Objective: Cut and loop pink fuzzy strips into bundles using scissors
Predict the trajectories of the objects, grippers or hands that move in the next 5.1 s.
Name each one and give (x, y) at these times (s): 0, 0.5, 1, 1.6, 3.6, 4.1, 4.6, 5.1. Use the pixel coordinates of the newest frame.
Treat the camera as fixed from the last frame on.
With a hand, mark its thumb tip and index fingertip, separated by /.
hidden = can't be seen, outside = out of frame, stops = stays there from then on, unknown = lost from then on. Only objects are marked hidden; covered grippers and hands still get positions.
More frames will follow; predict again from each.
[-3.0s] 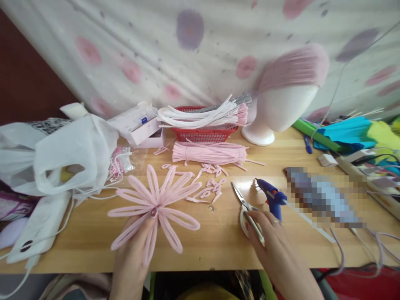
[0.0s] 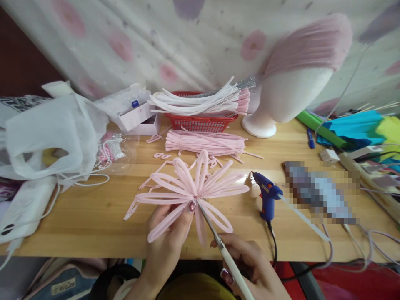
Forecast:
pink pipe-cleaner looped flower: (196, 197) (197, 196) (199, 199) (200, 194) (121, 181) (136, 190) (179, 198) (173, 187)
white-handled scissors: (223, 249) (222, 250) (224, 252) (223, 244) (220, 213) (220, 213) (223, 217) (233, 212)
pink pipe-cleaner offcut: hidden hidden hidden hidden (265, 179) (199, 182) hidden hidden
left hand: (193, 200)/(195, 196) (195, 200)/(197, 198) (196, 202)/(197, 202) (198, 196)/(198, 195) (119, 185)/(116, 187) (133, 194)/(127, 200) (177, 203)/(172, 193) (175, 197)/(165, 191)
right hand: (217, 269)/(208, 248) (212, 272)/(206, 259) (220, 272)/(212, 268) (205, 263)/(210, 257) (247, 185)/(242, 185) (209, 186)/(205, 183) (218, 217)/(217, 224) (241, 232)/(238, 229)

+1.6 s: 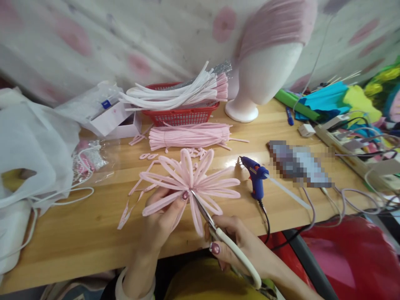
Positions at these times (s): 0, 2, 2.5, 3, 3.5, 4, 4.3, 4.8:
pink pipe-cleaner looped flower: (189, 189) (103, 193) (122, 199) (168, 198) (161, 188) (160, 180) (169, 190) (169, 194)
white-handled scissors: (218, 232) (214, 203) (214, 203) (217, 206) (226, 199) (211, 244) (205, 242) (203, 244)
pink pipe-cleaner offcut: hidden (248, 164) (189, 177) hidden hidden hidden hidden hidden
left hand: (188, 192)/(189, 191) (102, 198)/(98, 200) (119, 203)/(114, 211) (165, 204)/(161, 195) (164, 198)/(152, 194) (160, 188)/(154, 184) (167, 196)/(162, 196) (162, 206)/(156, 209)
right hand: (203, 254)/(209, 246) (233, 172)/(228, 174) (198, 180)/(194, 177) (212, 207)/(212, 213) (236, 215)/(233, 214) (198, 246)/(205, 257) (195, 279)/(206, 248) (190, 288)/(211, 258)

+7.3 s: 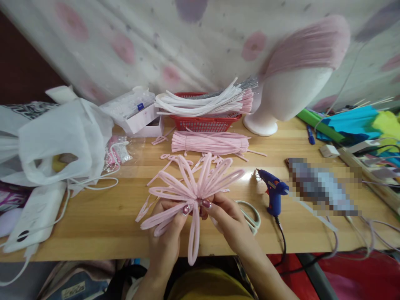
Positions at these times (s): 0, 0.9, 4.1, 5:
pink pipe-cleaner looped flower: (196, 199) (119, 195) (186, 188) (205, 190)
white-handled scissors: (244, 215) (244, 215) hidden (237, 231)
left hand: (187, 203)/(182, 211) (114, 199)/(104, 203) (182, 194)/(174, 184) (201, 199)/(196, 190)
right hand: (201, 200)/(203, 210) (200, 193)/(199, 192) unknown

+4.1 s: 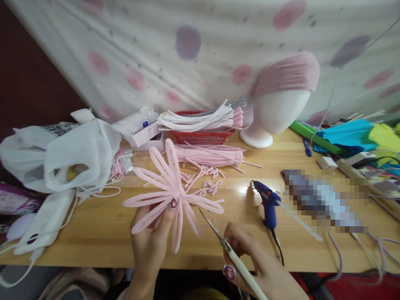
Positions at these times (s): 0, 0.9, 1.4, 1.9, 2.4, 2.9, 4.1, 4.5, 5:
pink pipe-cleaner looped flower: (179, 194) (197, 197) (196, 198) (194, 195) (192, 194) (192, 197) (201, 198) (199, 197) (196, 197)
white-handled scissors: hidden (228, 239) (226, 241) (220, 238) (217, 238) (219, 246) (226, 247) (224, 247) (223, 249)
left hand: (175, 200)/(169, 191) (192, 206)/(188, 197) (193, 206)/(191, 203) (190, 201)/(186, 197) (192, 204)/(184, 193) (191, 207)/(181, 191) (201, 207)/(192, 189) (200, 205)/(187, 185) (197, 206)/(186, 186)

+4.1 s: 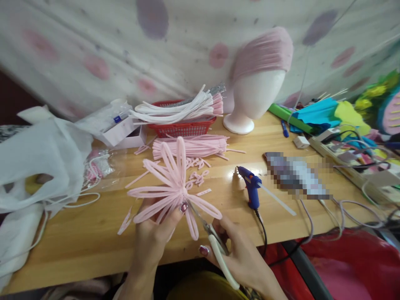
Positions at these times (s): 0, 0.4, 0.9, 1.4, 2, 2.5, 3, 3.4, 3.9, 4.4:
pink pipe-cleaner looped flower: (183, 193) (180, 191) (177, 193) (172, 195) (172, 195) (170, 194) (170, 194) (171, 195) (148, 185) (160, 195)
left hand: (183, 201)/(174, 184) (181, 200)/(168, 181) (178, 202)/(167, 182) (170, 204)/(161, 188) (171, 205)/(160, 187) (170, 204)/(157, 186) (169, 204)/(157, 187) (171, 206)/(158, 190) (146, 198)/(143, 192) (154, 197)/(152, 198)
right hand: (204, 247)/(216, 243) (202, 245)/(215, 245) (198, 248)/(212, 245) (196, 249)/(210, 245) (197, 248)/(210, 247) (196, 248)/(210, 245) (193, 249)/(210, 245) (193, 250)/(210, 245) (200, 247)/(214, 243) (195, 249)/(212, 241)

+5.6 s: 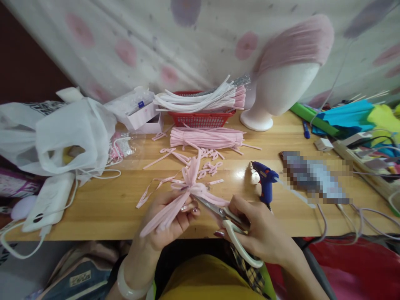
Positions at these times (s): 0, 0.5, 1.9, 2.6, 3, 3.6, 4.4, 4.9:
pink pipe-cleaner looped flower: (190, 187) (197, 186) (200, 182) (205, 182) (206, 186) (205, 185) (205, 183) (208, 184)
white-handled scissors: (226, 220) (230, 217) (232, 217) (234, 217) (236, 222) stops
left hand: (189, 192)/(181, 193) (193, 186)/(184, 192) (201, 182)/(187, 186) (197, 187)/(191, 181) (199, 189)/(191, 183) (199, 190)/(191, 188) (199, 189)/(187, 187) (202, 191)/(189, 188)
right hand: (216, 227)/(238, 226) (221, 230)/(239, 224) (224, 233)/(237, 226) (222, 231)/(240, 226) (224, 236)/(240, 229) (227, 236)/(241, 230) (219, 235)/(238, 231) (222, 231)/(240, 228)

